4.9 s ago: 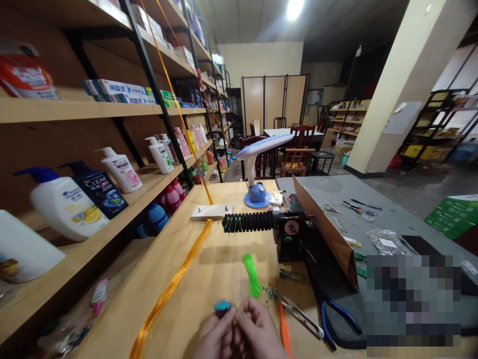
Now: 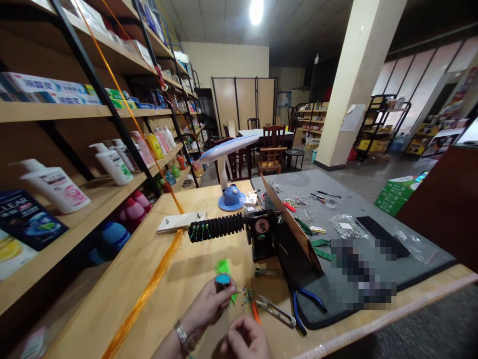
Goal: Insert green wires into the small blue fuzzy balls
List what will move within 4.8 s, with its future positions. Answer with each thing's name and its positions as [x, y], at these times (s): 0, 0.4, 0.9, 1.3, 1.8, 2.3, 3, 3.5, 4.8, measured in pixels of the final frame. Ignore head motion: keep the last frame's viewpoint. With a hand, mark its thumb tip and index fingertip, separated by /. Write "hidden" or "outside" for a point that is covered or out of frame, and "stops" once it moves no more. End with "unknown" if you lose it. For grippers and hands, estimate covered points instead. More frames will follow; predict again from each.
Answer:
blue fuzzy ball on wire stem: [223, 280] [207, 297] [206, 300] [206, 301] [204, 303] [206, 314] [200, 312] [199, 318] [202, 322]
left hand: [239, 286]/[234, 291] [226, 300]/[223, 300] [225, 302]/[223, 304] [225, 302]/[224, 303] [225, 304]/[224, 302] [225, 306]/[226, 307] [220, 305]/[223, 303] [220, 312]/[220, 314] [227, 317]/[221, 321]
right hand: [229, 328]/[228, 337] [231, 309]/[230, 323] [227, 310]/[229, 323] [227, 311]/[230, 323] [228, 307]/[230, 319] [225, 308]/[227, 318] [225, 300]/[228, 309] [230, 299]/[234, 309] [229, 317]/[225, 324]

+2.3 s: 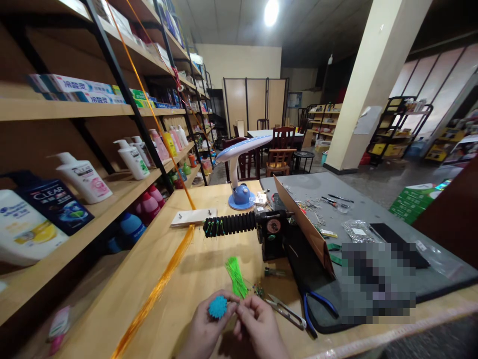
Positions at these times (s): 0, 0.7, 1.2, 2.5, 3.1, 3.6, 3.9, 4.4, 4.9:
blue fuzzy ball on wire stem: [218, 307] [213, 305] [212, 311] [215, 315] [207, 305] [207, 296] [198, 304] [212, 313] [210, 319]
left hand: [237, 302]/[237, 302] [233, 300]/[234, 299] [232, 307]/[231, 309] [238, 312]/[232, 316] [229, 301]/[228, 305] [228, 286]/[223, 296] [217, 293]/[217, 288] [237, 306]/[234, 308] [235, 311]/[232, 317]
right hand: [237, 303]/[238, 314] [239, 295]/[240, 305] [242, 295]/[245, 305] [240, 312]/[236, 319] [240, 311]/[245, 313] [236, 328]/[238, 327] [239, 308]/[246, 312] [237, 298]/[241, 298] [237, 310]/[237, 320]

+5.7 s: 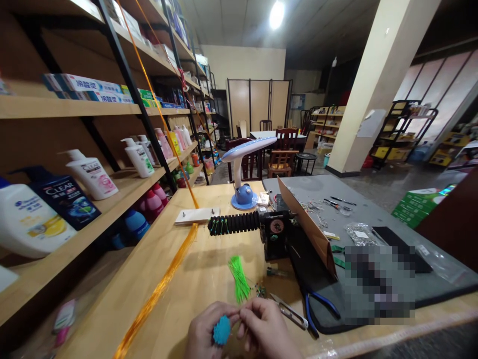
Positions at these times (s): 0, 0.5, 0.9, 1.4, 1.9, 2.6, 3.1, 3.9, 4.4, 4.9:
blue fuzzy ball on wire stem: [222, 330] [210, 309] [215, 314] [203, 312] [204, 312] [208, 311] [211, 311] [216, 308] [216, 306] [221, 298]
orange pointed tool: hidden hidden hidden hidden [274, 310] [238, 318] [239, 312] [240, 314] [240, 315] hidden
left hand: [236, 319]/[243, 318] [234, 303]/[230, 313] [235, 307]/[231, 319] [223, 307]/[221, 317] [223, 304]/[223, 318] [227, 304]/[228, 314] [229, 304]/[229, 313] [234, 302]/[229, 310] [232, 306]/[229, 315] [240, 298]/[232, 309]
right hand: [235, 305]/[239, 319] [235, 305]/[238, 312] [235, 308]/[239, 318] [254, 307]/[256, 307] [272, 311]/[272, 317] [235, 317]/[235, 324] [239, 311]/[231, 309] [246, 325]/[231, 315] [244, 320]/[233, 309] [255, 320]/[234, 313]

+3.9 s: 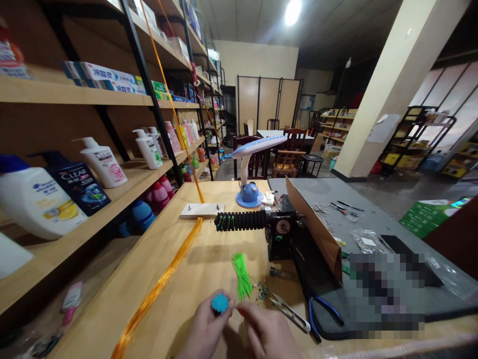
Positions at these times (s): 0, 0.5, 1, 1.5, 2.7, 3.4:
blue fuzzy ball on wire stem: [220, 303] [220, 302] [225, 294] [233, 310] [223, 304] [235, 326]
orange pointed tool: [243, 311] [243, 313] hidden hidden [246, 311] [256, 328]
left hand: [238, 299]/[232, 307] [236, 303]/[231, 311] [244, 295]/[235, 306] [231, 314]/[241, 305] [240, 301]/[237, 311] [252, 328]/[251, 324]
right hand: [248, 323]/[234, 312] [247, 319]/[236, 307] [258, 320]/[237, 310] [253, 316]/[240, 306] [250, 317]/[242, 316] [262, 333]/[257, 338]

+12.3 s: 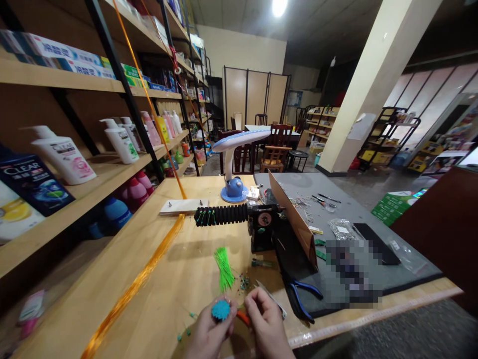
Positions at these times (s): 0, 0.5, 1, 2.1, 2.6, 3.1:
blue fuzzy ball on wire stem: [220, 310] [223, 316] [221, 320] [223, 341] [221, 333] [224, 337]
left hand: [235, 303]/[233, 310] [236, 311]/[232, 323] [238, 310]/[236, 320] [240, 330]/[239, 334] [237, 321]/[239, 327] [236, 329]/[238, 332]
right hand: [245, 297]/[245, 309] [243, 313]/[238, 319] [238, 312]/[242, 317] [238, 318]/[239, 317] [241, 316]/[240, 318] [239, 318]/[242, 320]

